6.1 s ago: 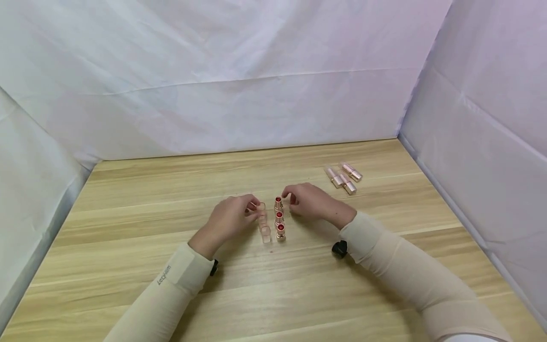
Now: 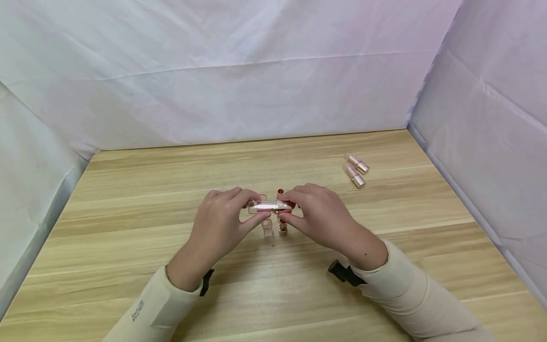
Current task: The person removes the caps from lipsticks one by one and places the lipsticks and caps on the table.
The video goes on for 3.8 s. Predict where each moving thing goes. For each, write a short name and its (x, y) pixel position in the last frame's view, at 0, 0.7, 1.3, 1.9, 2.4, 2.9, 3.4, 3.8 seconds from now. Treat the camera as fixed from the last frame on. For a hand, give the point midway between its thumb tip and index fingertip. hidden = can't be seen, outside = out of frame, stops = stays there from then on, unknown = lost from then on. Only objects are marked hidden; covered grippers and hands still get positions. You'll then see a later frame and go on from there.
rose-gold lipstick: (273, 207) (274, 210) (274, 211) (274, 211) (273, 211) (275, 212) (281, 207) (288, 202)
right hand: (280, 212) (278, 214) (278, 217) (278, 215) (278, 216) (279, 217) (285, 213) (292, 205)

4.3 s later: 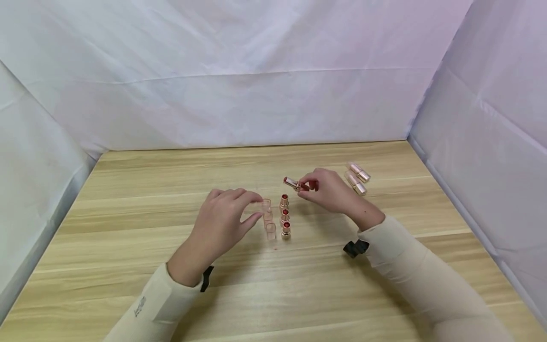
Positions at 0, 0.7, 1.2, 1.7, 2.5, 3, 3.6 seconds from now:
rose-gold lipstick: (297, 184) (291, 188) (287, 189) (285, 189) stops
clear pink lipstick cap: (258, 208) (255, 207) (255, 206) (253, 206) (256, 189) (262, 191) (266, 192)
left hand: (260, 209) (259, 209) (256, 210) (255, 209) (256, 194) (261, 195) (264, 194)
right hand: (298, 194) (290, 198) (286, 194) (286, 197) (285, 196) (285, 196) (293, 194)

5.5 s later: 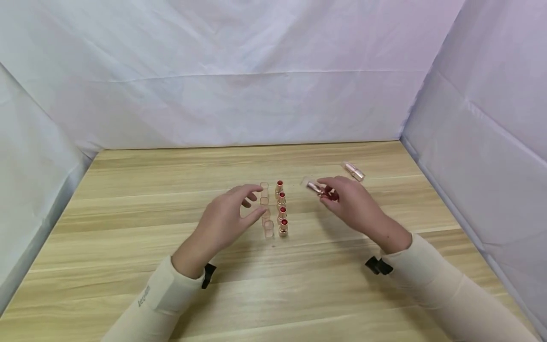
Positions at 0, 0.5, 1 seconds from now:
rose-gold lipstick: (320, 191) (288, 213) (282, 218)
clear pink lipstick cap: (309, 184) (274, 210) (266, 216)
left hand: (264, 201) (275, 210) (283, 220)
right hand: (319, 192) (290, 214) (282, 221)

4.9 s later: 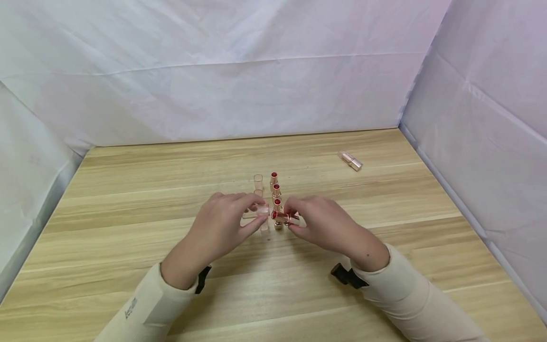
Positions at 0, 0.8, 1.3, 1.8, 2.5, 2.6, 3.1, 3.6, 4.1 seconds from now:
rose-gold lipstick: (285, 218) (279, 236) stops
clear pink lipstick cap: (259, 212) (260, 213) (263, 218) (263, 230) (264, 237) stops
left hand: (265, 213) (262, 216) (263, 221) (263, 235) (263, 243) stops
right hand: (287, 225) (283, 242) (281, 241) (281, 242) (282, 242) (282, 242) (282, 243) (284, 243) (297, 233)

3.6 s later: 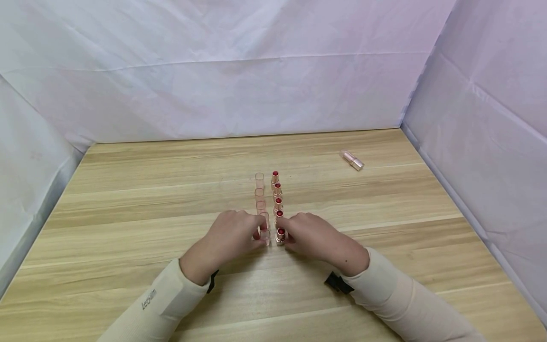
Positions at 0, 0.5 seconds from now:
right hand: (285, 242) (298, 232)

